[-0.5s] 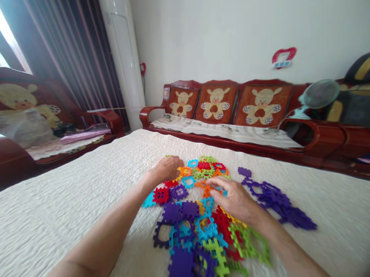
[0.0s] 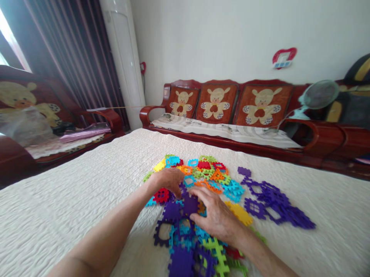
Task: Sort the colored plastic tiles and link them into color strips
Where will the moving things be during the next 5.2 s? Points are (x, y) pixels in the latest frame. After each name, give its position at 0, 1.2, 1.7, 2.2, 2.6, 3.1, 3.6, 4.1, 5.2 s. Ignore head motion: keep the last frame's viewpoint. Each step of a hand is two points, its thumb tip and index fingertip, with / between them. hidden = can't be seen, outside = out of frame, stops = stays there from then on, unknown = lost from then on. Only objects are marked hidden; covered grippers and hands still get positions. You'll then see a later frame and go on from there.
solid purple square tile: (172, 211) (172, 211) (172, 211) (172, 211) (169, 196) (178, 183) (173, 210) hidden (207, 187)
left hand: (180, 197)/(182, 185) (184, 171)/(184, 174) (178, 180)/(178, 183) (159, 199)/(167, 193) (163, 186)/(166, 181) (163, 181)/(165, 178) (164, 184)/(166, 178) stops
right hand: (195, 214)/(189, 194) (265, 178)/(274, 166) (225, 189)/(221, 186) (201, 235)/(192, 224) (166, 200)/(175, 189) (178, 184)/(178, 183) (174, 216)/(171, 206) (171, 218)/(165, 208) (214, 186)/(215, 178)

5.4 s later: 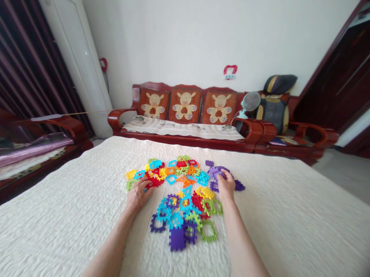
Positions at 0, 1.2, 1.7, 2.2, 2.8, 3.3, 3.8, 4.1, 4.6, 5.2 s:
purple square frame tile: (158, 223) (154, 218) (153, 223) (195, 172) hidden hidden hidden hidden hidden hidden
purple window tile: (190, 232) (190, 232) (190, 232) (190, 232) (190, 232) (190, 232) (184, 211) (179, 195) (195, 217) (189, 218)
right hand: (218, 175)/(220, 170) (156, 226)/(145, 212) (157, 229)/(149, 220) (192, 177)/(193, 168) unknown

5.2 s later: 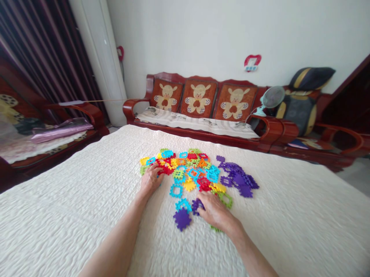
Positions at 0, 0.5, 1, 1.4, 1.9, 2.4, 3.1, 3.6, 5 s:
purple window tile: (198, 206) (198, 208) (199, 208) (192, 223) (188, 223) (185, 221) hidden hidden hidden
purple square frame tile: (197, 209) (197, 210) (198, 211) (193, 225) (188, 226) (185, 223) hidden hidden hidden
pile of multicolored tiles: (188, 174) (188, 174) (188, 174) (188, 174) (188, 174) (188, 174) (188, 174) (189, 171) (180, 178)
left hand: (163, 173)/(164, 170) (163, 173)/(164, 170) (163, 174)/(164, 170) (163, 174)/(164, 170) (163, 174)/(164, 170) (163, 174)/(163, 170) (233, 220)/(230, 191) (228, 224)/(226, 200) (212, 160)/(209, 155)
right hand: (202, 208)/(197, 205) (202, 212)/(194, 200) (203, 213)/(196, 204) (197, 218)/(187, 208) (188, 234)/(182, 214) (185, 229)/(181, 216) (231, 182)/(224, 178) (231, 183)/(223, 180) (230, 182)/(226, 181)

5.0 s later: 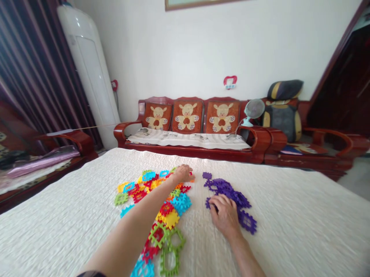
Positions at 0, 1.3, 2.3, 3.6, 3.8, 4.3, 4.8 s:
purple triangular tile: hidden hidden hidden hidden hidden (233, 178) (266, 193)
pile of multicolored tiles: (155, 205) (156, 196) stops
left hand: (194, 178)/(191, 173) (200, 191)/(205, 187) (205, 194)/(210, 193) (212, 198)/(218, 194) (209, 196)/(215, 197) stops
right hand: (212, 204)/(208, 203) (220, 204)/(212, 198) (221, 188)/(219, 180) (232, 191)/(227, 190) (225, 186)/(218, 181) (240, 181)/(234, 178) (274, 195)/(270, 188)

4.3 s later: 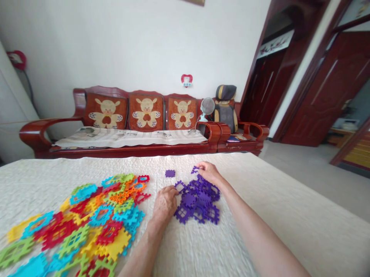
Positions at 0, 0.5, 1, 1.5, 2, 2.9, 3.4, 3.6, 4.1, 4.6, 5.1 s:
purple triangular tile: (196, 169) (223, 177) (224, 176) (228, 178) (230, 179) (225, 172) (222, 171) (221, 171) (221, 171) (220, 169) (218, 168)
right hand: (202, 171)/(197, 169) (228, 178)/(225, 172) (227, 178)/(223, 174) (231, 171)/(232, 173) (234, 184)/(226, 177) (228, 174)/(224, 172) (225, 172)/(221, 171) (226, 174)/(220, 170) (225, 173)/(221, 171) (222, 171)/(219, 170) (221, 170)/(216, 166)

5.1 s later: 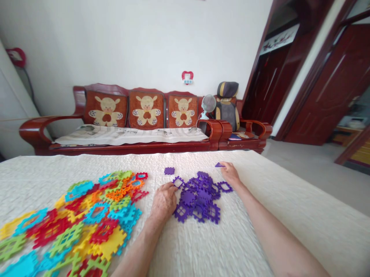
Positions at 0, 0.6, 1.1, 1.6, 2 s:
right hand: (223, 168)/(218, 164) (192, 191)/(184, 186) (192, 178)/(190, 180) (192, 186)/(187, 181) (196, 180)/(191, 173)

